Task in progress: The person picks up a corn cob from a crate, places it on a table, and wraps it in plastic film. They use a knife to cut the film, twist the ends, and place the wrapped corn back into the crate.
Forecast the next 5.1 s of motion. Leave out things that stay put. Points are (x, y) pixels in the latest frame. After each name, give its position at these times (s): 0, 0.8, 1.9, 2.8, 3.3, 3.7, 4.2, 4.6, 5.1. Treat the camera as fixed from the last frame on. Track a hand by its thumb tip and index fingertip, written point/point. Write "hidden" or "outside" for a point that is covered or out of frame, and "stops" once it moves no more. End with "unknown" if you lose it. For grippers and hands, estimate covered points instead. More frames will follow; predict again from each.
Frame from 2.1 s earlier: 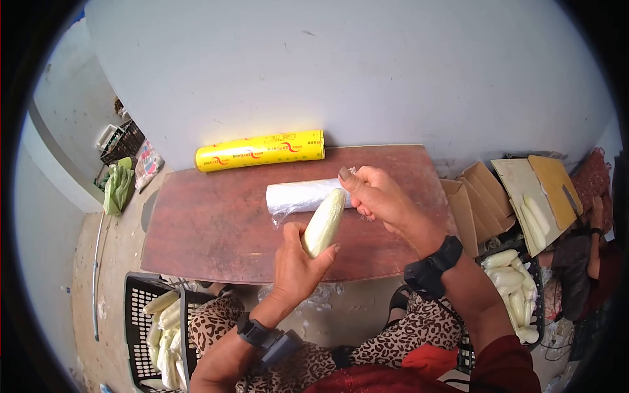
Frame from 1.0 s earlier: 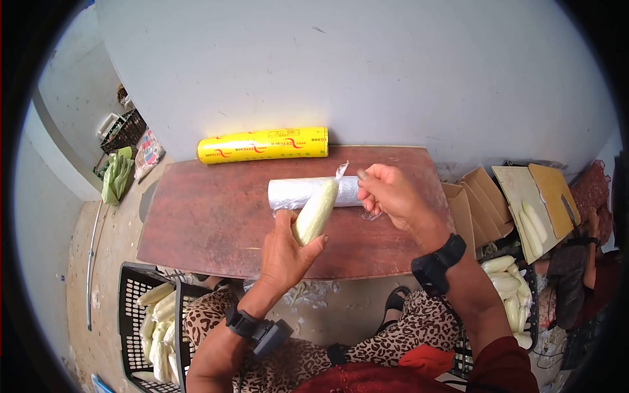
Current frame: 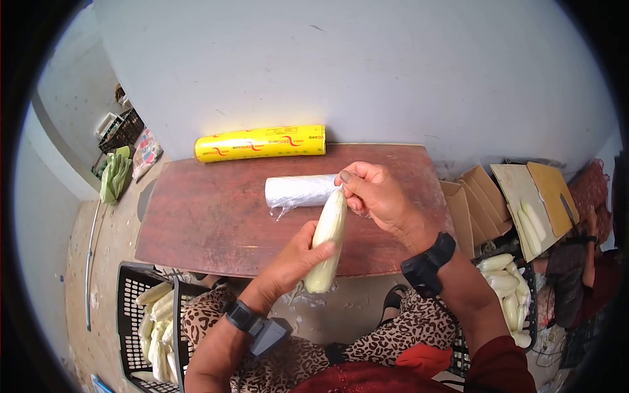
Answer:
film-wrapped corn cob: (327, 241) (332, 238) (337, 257) (322, 270) (300, 253) (268, 236) (248, 225) stops
left hand: (336, 242)/(332, 226) (344, 242)/(335, 220) (334, 242)/(349, 231) (328, 228)/(344, 237) (272, 196)/(285, 203) (222, 187)/(230, 190) (196, 188)/(202, 187) (198, 188)/(204, 187) (202, 188)/(209, 188)
right hand: (343, 174)/(338, 184) (339, 167)/(335, 179) (342, 178)/(343, 178) (323, 205)/(326, 202) (313, 211)/(304, 219) (298, 276)/(293, 267) (314, 264)/(313, 271) (333, 211)/(321, 224) (302, 253)/(288, 261)

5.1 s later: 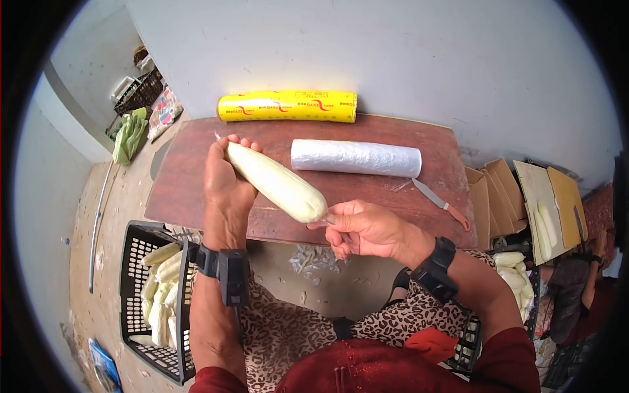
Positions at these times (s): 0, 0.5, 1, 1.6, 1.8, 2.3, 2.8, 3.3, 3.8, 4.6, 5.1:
film-wrapped corn cob: (277, 183) (282, 186) (278, 180) (293, 179) (283, 162) (288, 152) (275, 154) (277, 139) (280, 156) (289, 154) (283, 145)
left hand: (226, 139)/(234, 140) (229, 141)/(237, 142) (221, 125)/(243, 119) (263, 140)/(275, 146) (250, 132)/(259, 128) (239, 129)/(259, 113) (268, 137)/(275, 132) (244, 132)/(275, 110) (276, 140)/(282, 138) (296, 151)/(302, 139) (274, 136)/(295, 127)
right hand: (330, 215)/(313, 224) (325, 223)/(314, 227) (325, 221)/(315, 224) (341, 202)/(327, 199) (340, 200)/(325, 200) (344, 186)/(329, 184) (341, 186)/(325, 181) (337, 186)/(322, 183) (341, 185)/(327, 182) (340, 190)/(328, 186) (363, 181)/(349, 170)

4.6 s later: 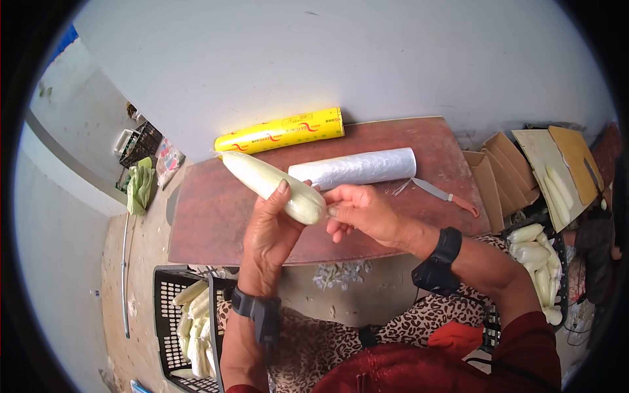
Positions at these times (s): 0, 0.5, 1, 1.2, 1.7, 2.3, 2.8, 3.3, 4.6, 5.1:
film-wrapped corn cob: (276, 188) (266, 183) (268, 183) (267, 181) (272, 178) (271, 186) (278, 191) (299, 218) (329, 246) (345, 251)
left hand: (280, 185)/(287, 170) (255, 178)/(275, 163) (262, 177)/(284, 165) (264, 178)/(282, 163) (262, 177)/(279, 162) (248, 181)/(272, 167) (275, 184)/(289, 180) (289, 203)/(301, 198) (352, 249)/(342, 232) (357, 266)/(343, 244)
right hand: (329, 210)/(320, 207) (346, 199)/(331, 192) (331, 198)/(332, 191) (333, 193)/(334, 185) (332, 200)/(336, 199) (324, 220)/(324, 221) (324, 227)/(317, 222) (345, 240)/(338, 233) (362, 238)/(352, 235) (366, 232)/(355, 232)

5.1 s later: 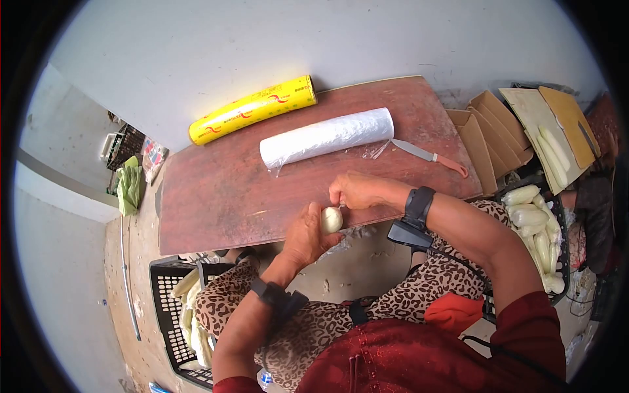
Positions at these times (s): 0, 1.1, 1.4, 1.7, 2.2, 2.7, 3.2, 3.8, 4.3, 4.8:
film-wrapped corn cob: (325, 222) (330, 252) (331, 253) (327, 259) (328, 261) (326, 259) (326, 262) (325, 254) stops
knife with orange-pink handle: (431, 156) (431, 156) (431, 156) (430, 157) (427, 159) (411, 187) (347, 222) (346, 222) (341, 221) (370, 226)
left hand: (339, 237)/(322, 215) (345, 262)/(334, 228) (345, 260)/(333, 224) (344, 261)/(332, 227) (343, 260)/(332, 227) (341, 259)/(331, 226) (341, 258)/(332, 225) (339, 258)/(331, 224) stops
right hand: (346, 200)/(334, 201) (336, 211)/(337, 210) (340, 205)/(341, 200) (394, 151)/(401, 149) (432, 162)/(439, 155) (418, 187)/(425, 184) (359, 224)/(358, 217) (366, 233)/(365, 226) (364, 234)/(360, 226) (393, 235)/(387, 229)

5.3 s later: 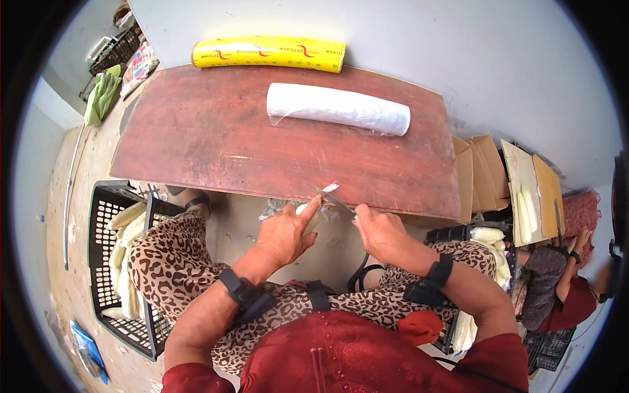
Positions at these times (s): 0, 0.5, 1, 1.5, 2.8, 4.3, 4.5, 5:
film-wrapped corn cob: (305, 222) (307, 223) (299, 218) (305, 224) (313, 235) (307, 192) (316, 199) (327, 254)
knife with orange-pink handle: (350, 210) (333, 201) (349, 212) (371, 184) (374, 177) stops
left hand: (311, 238)/(316, 197) (316, 239)/(317, 198) (306, 239)/(315, 200) (311, 242)/(316, 202) (331, 238)/(327, 194) (297, 167)/(277, 148) (300, 184)/(284, 168) (320, 288)/(318, 259)
right hand: (358, 225)/(365, 219) (350, 222)/(350, 212) (365, 231)/(366, 222) (377, 194)/(381, 188) (334, 185)/(343, 194) (322, 213)/(314, 204) (329, 219)/(321, 214) (347, 262)/(332, 250)

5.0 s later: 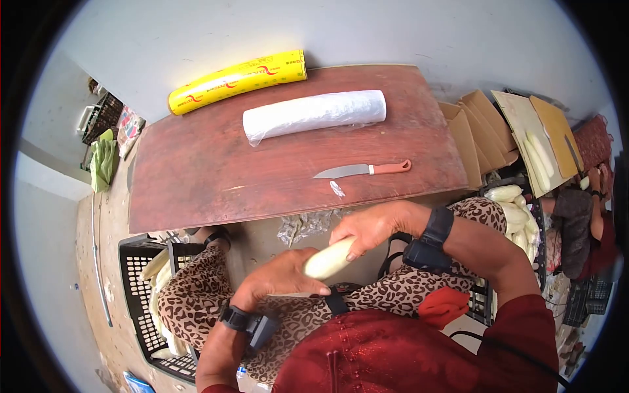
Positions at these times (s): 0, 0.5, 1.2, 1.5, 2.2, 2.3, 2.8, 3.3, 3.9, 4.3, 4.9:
film-wrapped corn cob: (332, 257) (324, 251) (309, 245) (308, 250) (311, 247) (312, 246) (312, 247) (312, 251) (302, 252) (316, 243) (323, 238)
knife with orange-pink handle: (365, 170) (355, 171) (351, 165) (334, 204) (333, 205) (334, 205) (333, 209) (328, 206) (350, 211) (367, 166) (369, 168)
left hand: (329, 291)/(325, 265) (334, 272)/(332, 254) (318, 256)/(316, 249) (318, 259)/(315, 251) (323, 264)/(304, 238) (323, 264)/(304, 238) (322, 264)/(303, 240) (322, 264)/(308, 241) (314, 264)/(306, 246) (321, 272)/(306, 236) (315, 265)/(303, 228)
right hand: (353, 261)/(338, 252) (357, 183)/(357, 172) (364, 182)/(373, 173) (346, 217)/(356, 208) (346, 218)/(352, 214) (347, 218)/(352, 214) (345, 222)/(352, 217) (341, 219)/(349, 216) (365, 220)/(367, 212) (385, 175)/(382, 164) (341, 194)/(349, 205)

